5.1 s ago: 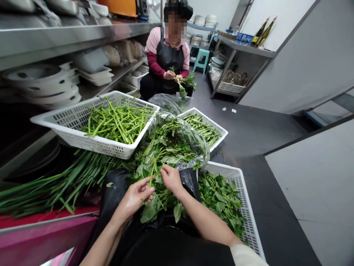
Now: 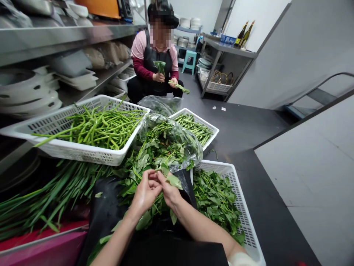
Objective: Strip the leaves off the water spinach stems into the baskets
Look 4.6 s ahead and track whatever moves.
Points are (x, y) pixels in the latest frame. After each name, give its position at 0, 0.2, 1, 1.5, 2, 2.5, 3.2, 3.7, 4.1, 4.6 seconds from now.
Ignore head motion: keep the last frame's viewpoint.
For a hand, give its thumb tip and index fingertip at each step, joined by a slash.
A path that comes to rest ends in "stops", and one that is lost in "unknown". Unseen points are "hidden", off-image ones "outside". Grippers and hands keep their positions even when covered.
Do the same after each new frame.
water spinach stem: (161, 173) (162, 178) (142, 178) (144, 167) (156, 169) (148, 180) (95, 121) hidden hidden hidden
left hand: (162, 185)/(157, 171) (163, 185)/(158, 173) (146, 185)/(138, 170) (145, 191)/(137, 170) (146, 192)/(144, 176) (148, 191)/(140, 174) (104, 141)/(86, 130) (142, 159)/(138, 157) (149, 143)/(146, 150) (144, 143)/(140, 151)
right hand: (157, 169)/(157, 172) (161, 157)/(160, 164) (144, 168)/(150, 177) (143, 169)/(146, 172) (154, 170)/(152, 161) (149, 168)/(150, 169) (149, 205)/(146, 191) (165, 189)/(161, 187) (164, 168)/(162, 169) (156, 187)/(158, 183)

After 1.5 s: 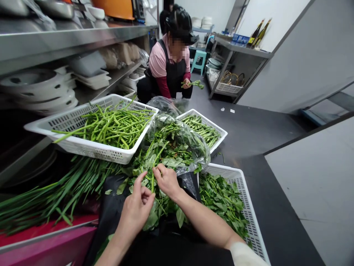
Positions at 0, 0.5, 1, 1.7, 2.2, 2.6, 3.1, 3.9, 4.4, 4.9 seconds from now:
water spinach stem: (154, 168) (166, 171) (158, 183) (111, 121) hidden hidden hidden hidden hidden hidden
water spinach stem: hidden hidden hidden hidden hidden (160, 165) (157, 168) (146, 162) (169, 166) (169, 173)
left hand: (155, 193)/(147, 172) (157, 195)/(154, 178) (158, 194)/(150, 175) (119, 141)/(102, 129) (151, 159)/(146, 157) (159, 145)/(156, 151) (155, 144)/(151, 152) (143, 150)/(143, 150) (164, 155)/(163, 161) (173, 164)/(173, 168)
right hand: (153, 171)/(156, 174) (164, 173)/(162, 163) (159, 170)/(160, 171) (157, 206)/(154, 192) (173, 192)/(169, 190) (173, 170)/(170, 171) (165, 190)/(168, 185) (188, 164)/(186, 164) (189, 168)/(184, 172) (184, 183)/(182, 187)

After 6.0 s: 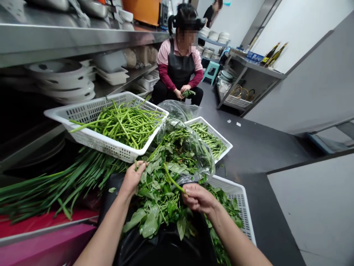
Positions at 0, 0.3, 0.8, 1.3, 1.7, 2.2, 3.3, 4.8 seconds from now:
thick water spinach stem: hidden hidden (169, 141) (166, 148) (161, 159) (171, 161) (169, 163) (181, 176)
long curved water spinach stem: hidden hidden (165, 144) (160, 148) (153, 153) (164, 156) (162, 150) (148, 157)
left hand: (149, 167)/(150, 170) (154, 181)/(149, 170) (164, 153)/(162, 150) unknown
right hand: (184, 189)/(186, 194) (159, 129)/(159, 129) (192, 175)/(191, 178) (194, 175)/(191, 174) (195, 182)/(190, 184) (178, 184)/(178, 182) (218, 207)/(225, 213) (173, 187)/(170, 192)

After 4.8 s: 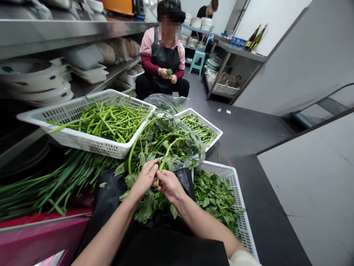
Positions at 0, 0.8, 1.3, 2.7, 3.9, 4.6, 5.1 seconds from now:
thick water spinach stem: (164, 161) (153, 174) (152, 182) (99, 124) hidden hidden hidden
long curved water spinach stem: (133, 149) (133, 149) (133, 149) (133, 149) (142, 114) (151, 149) (149, 150)
left hand: (160, 166)/(160, 165) (153, 185)/(148, 197) (134, 209)/(123, 231) (83, 132)/(84, 145) (152, 115)/(148, 120) (159, 142)/(152, 149) (152, 143)/(149, 151)
right hand: (155, 171)/(155, 177) (155, 160)/(152, 162) (174, 147)/(174, 148) (157, 178)/(155, 175) (186, 154)/(184, 158) (157, 164)/(162, 166) (164, 167)/(167, 172)

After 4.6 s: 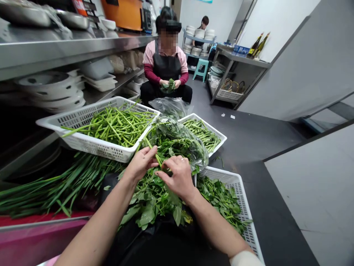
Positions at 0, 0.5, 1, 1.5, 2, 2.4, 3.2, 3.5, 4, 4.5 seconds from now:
long curved water spinach stem: (154, 153) (152, 154) (148, 151) (147, 142) (155, 130) (153, 134) (147, 135) (138, 145) (140, 145) (133, 154)
left hand: (161, 146)/(155, 153) (155, 148)/(152, 155) (158, 150)/(158, 158) (167, 162)/(163, 171) (170, 181)/(168, 191) (159, 187)/(160, 191) (144, 193)/(149, 198) (146, 194)/(142, 209) unknown
right hand: (159, 168)/(164, 170) (167, 171)/(169, 176) (190, 153)/(188, 161) (180, 163)/(182, 168) (169, 185)/(169, 194) (161, 177)/(163, 183) (144, 177)/(145, 181) (149, 179)/(152, 183) (160, 180)/(161, 183) (164, 170)/(165, 174)

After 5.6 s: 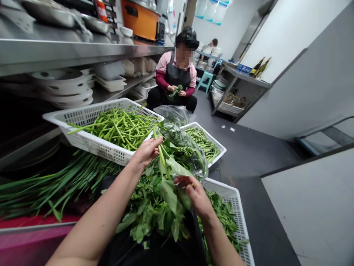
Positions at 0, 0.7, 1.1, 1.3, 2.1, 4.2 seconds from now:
leafy water spinach bunch: (163, 161) (163, 168) (161, 160) (165, 163) (171, 169) (151, 199)
left hand: (166, 137)/(159, 143) (166, 140)/(160, 146) (166, 145)/(158, 151) (170, 148)/(162, 154) (181, 169)/(170, 174) unknown
right hand: (181, 183)/(177, 182) (170, 183)/(167, 186) (191, 169)/(190, 176) (176, 178)/(175, 180) (182, 194)/(185, 197) (175, 153)/(174, 153)

